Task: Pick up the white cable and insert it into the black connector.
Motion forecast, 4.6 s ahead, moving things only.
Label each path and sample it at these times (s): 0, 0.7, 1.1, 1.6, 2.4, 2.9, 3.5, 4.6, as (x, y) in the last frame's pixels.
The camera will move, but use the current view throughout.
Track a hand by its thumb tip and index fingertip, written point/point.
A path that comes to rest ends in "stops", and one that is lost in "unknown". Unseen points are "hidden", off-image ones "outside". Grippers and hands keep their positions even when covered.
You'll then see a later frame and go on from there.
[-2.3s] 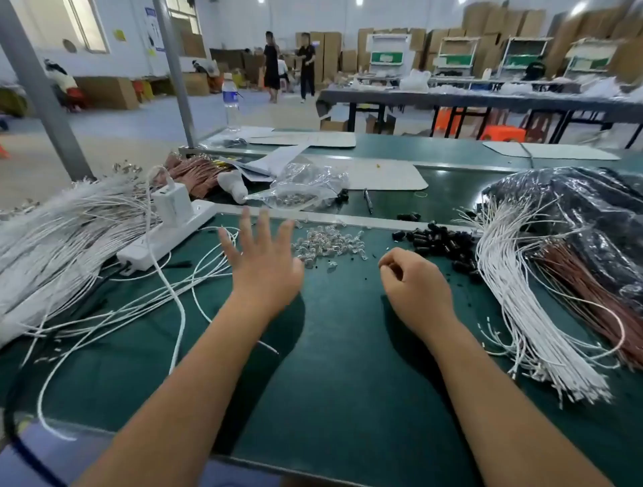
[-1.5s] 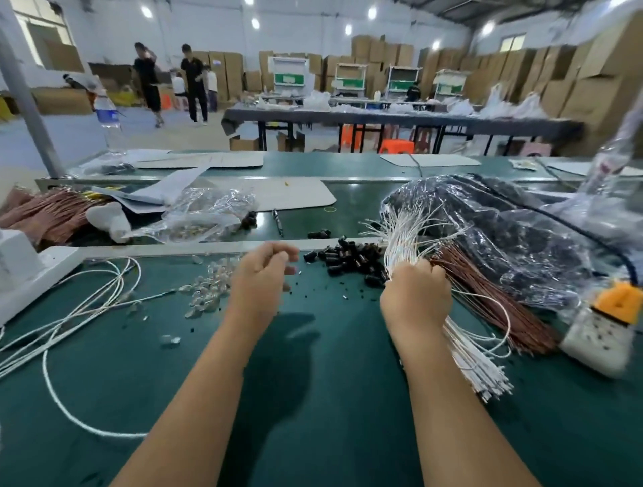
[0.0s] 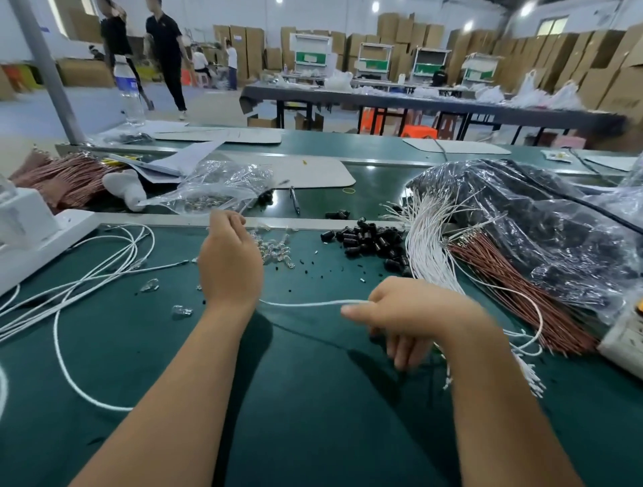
white cable: (306, 304) (323, 351) (291, 328) (269, 278) (258, 268) (257, 274) (355, 326) (320, 339)
left hand: (225, 217)/(236, 224) (313, 245)/(324, 256) (265, 234)/(274, 234) (349, 255)/(350, 270) (328, 241)/(331, 273) (343, 257)/(346, 278) (346, 256)/(352, 235) (309, 267)/(313, 252)
right hand: (336, 311)/(368, 336) (336, 242)/(325, 243) (348, 344)/(365, 331) (351, 265)/(349, 257) (370, 234)/(379, 221) (380, 227)/(378, 216) (378, 233)/(380, 237) (331, 256)/(318, 254)

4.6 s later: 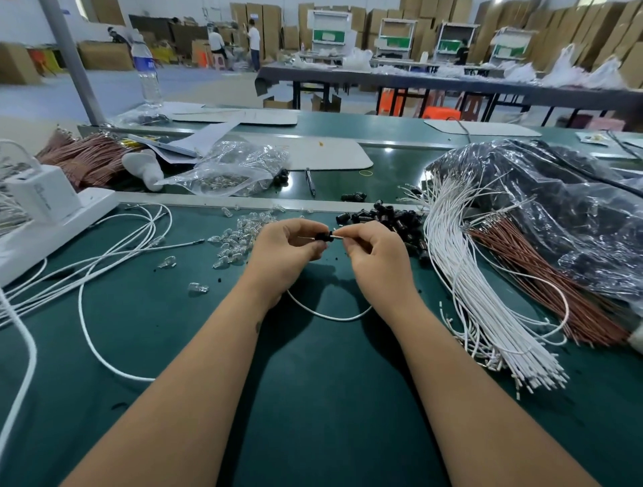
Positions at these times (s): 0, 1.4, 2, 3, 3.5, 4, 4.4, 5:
white cable: (334, 318) (332, 333) (333, 329) (329, 339) (328, 336) (327, 341) (327, 336) (327, 342)
left hand: (324, 246)/(329, 231) (325, 238)/(319, 218) (330, 245)/(325, 222) (329, 240)/(327, 225) (325, 242)/(326, 227) (333, 251)/(333, 237) (324, 239)/(324, 231) (326, 246)/(328, 231)
right hand: (346, 236)/(333, 233) (341, 235)/(339, 237) (349, 237)/(353, 224) (341, 240)/(341, 232) (342, 239)/(335, 245) (347, 236)/(344, 245) (354, 239)/(352, 247) (350, 239)/(347, 246)

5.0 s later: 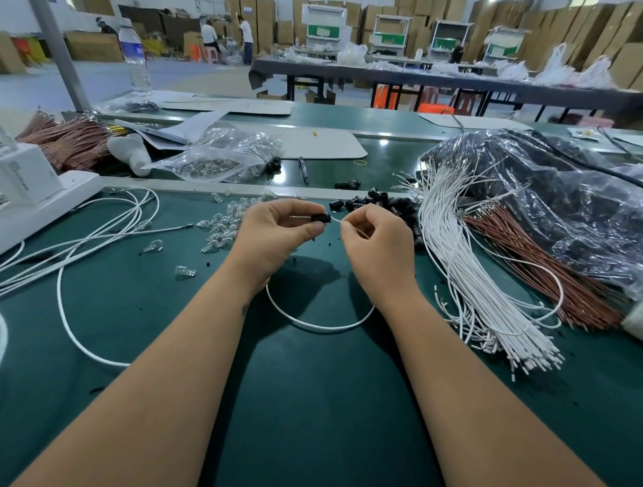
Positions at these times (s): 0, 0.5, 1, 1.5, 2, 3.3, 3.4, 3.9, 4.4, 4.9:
white cable: (321, 328) (324, 330) (322, 335) (320, 333) (322, 330) (327, 341) (328, 341) (328, 348) (348, 297) (338, 317)
black connector: (320, 218) (322, 220) (321, 222) (320, 221) (323, 226) (325, 213) (323, 214) (330, 200) (335, 189) hidden
left hand: (321, 229)/(323, 213) (326, 230)/(329, 211) (325, 234)/(316, 214) (324, 227)/(317, 207) (332, 235)/(322, 207) (339, 222)/(326, 207) (336, 223)/(325, 210) (342, 228)/(331, 221) (328, 201)/(330, 167) (346, 209)/(348, 195)
right hand: (346, 222)/(342, 229) (351, 224)/(346, 231) (339, 226)/(336, 234) (340, 225)/(329, 224) (346, 227)/(352, 212) (339, 224)/(332, 231) (340, 224)/(333, 233) (342, 223)/(338, 235) (421, 199)/(413, 202) (381, 209)/(376, 211)

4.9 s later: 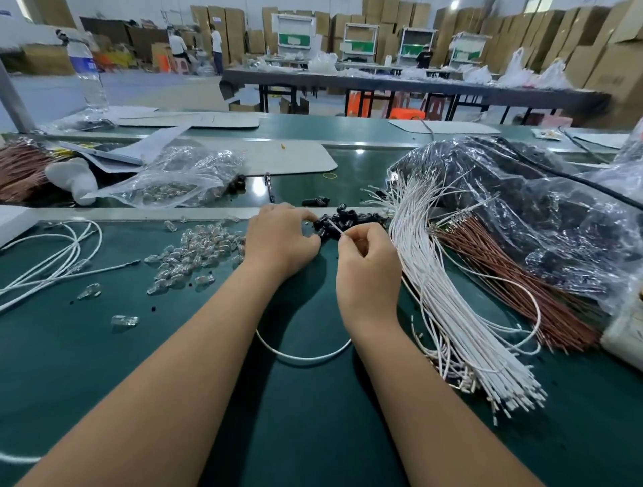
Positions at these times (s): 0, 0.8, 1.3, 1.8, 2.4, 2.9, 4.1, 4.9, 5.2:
white cable: (304, 358) (319, 346) (290, 368) (295, 377) stops
black connector: hidden hidden (263, 221) (280, 233) (299, 243) (300, 250) (303, 253) (298, 256) (298, 260)
left hand: (312, 231)/(314, 215) (335, 246)/(334, 248) (268, 228)/(270, 221) (270, 238)/(274, 227) (288, 255)/(291, 240) (292, 254)/(291, 242) (300, 256)/(296, 250) (302, 269)/(299, 253) (299, 275)/(301, 253)
right hand: (346, 234)/(340, 237) (360, 241)/(356, 239) (320, 243)/(317, 249) (311, 247)/(309, 256) (316, 245)/(313, 256) (313, 252)/(309, 261) (311, 251)/(304, 256) (318, 258)/(306, 258) (315, 259)/(316, 246)

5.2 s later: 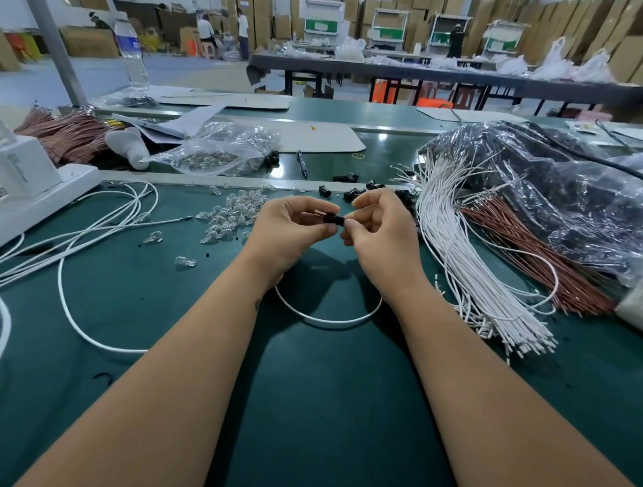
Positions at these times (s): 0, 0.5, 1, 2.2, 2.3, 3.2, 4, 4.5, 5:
white cable: (330, 321) (327, 320) (351, 280) (185, 261) (185, 261) (182, 257) (179, 263) stops
black connector: (335, 219) (336, 211) (349, 207) (335, 218) (333, 218) (331, 213) (335, 216) (340, 218) (340, 215)
left hand: (335, 233)/(338, 212) (332, 214)/(332, 210) (258, 185)/(263, 157) (327, 213)/(332, 214) (324, 217)/(330, 213) (318, 212)/(324, 206) (326, 211)/(325, 218) (333, 213)/(333, 220) (333, 209)/(334, 217)
right hand: (349, 220)/(353, 205) (334, 217)/(332, 213) (353, 209)/(348, 212) (336, 220)/(330, 222) (334, 221)/(329, 221) (350, 206)/(345, 211) (352, 209)/(346, 219) (506, 234)/(507, 210) (510, 236)/(507, 234)

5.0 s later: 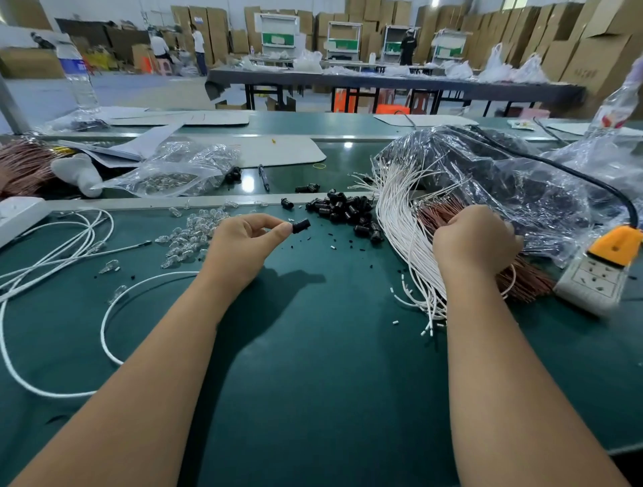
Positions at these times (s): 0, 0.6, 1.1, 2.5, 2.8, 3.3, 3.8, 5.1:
white cable: (136, 285) (127, 290) (133, 282) (128, 285) (128, 285) (132, 286) (124, 282) (153, 303)
black connector: (300, 226) (272, 197) (282, 204) (296, 228) (295, 224) (297, 227) (309, 221) (297, 224)
brown wire: hidden (287, 241) (366, 200) (367, 193) (371, 208) (361, 197) (316, 219) (310, 217)
left hand: (293, 221)/(295, 228) (260, 199)/(267, 208) (270, 206)/(274, 217) (287, 229)/(287, 232) (286, 225)/(287, 232) (290, 228)/(288, 231) (235, 234)/(220, 242) (291, 229)/(289, 228)
right hand: (460, 231)/(458, 229) (309, 196)/(311, 193) (331, 199)/(337, 197) (321, 212)/(315, 216) (324, 203)/(303, 217) (297, 219)/(293, 224) (309, 212)/(306, 219) (315, 204)/(313, 221)

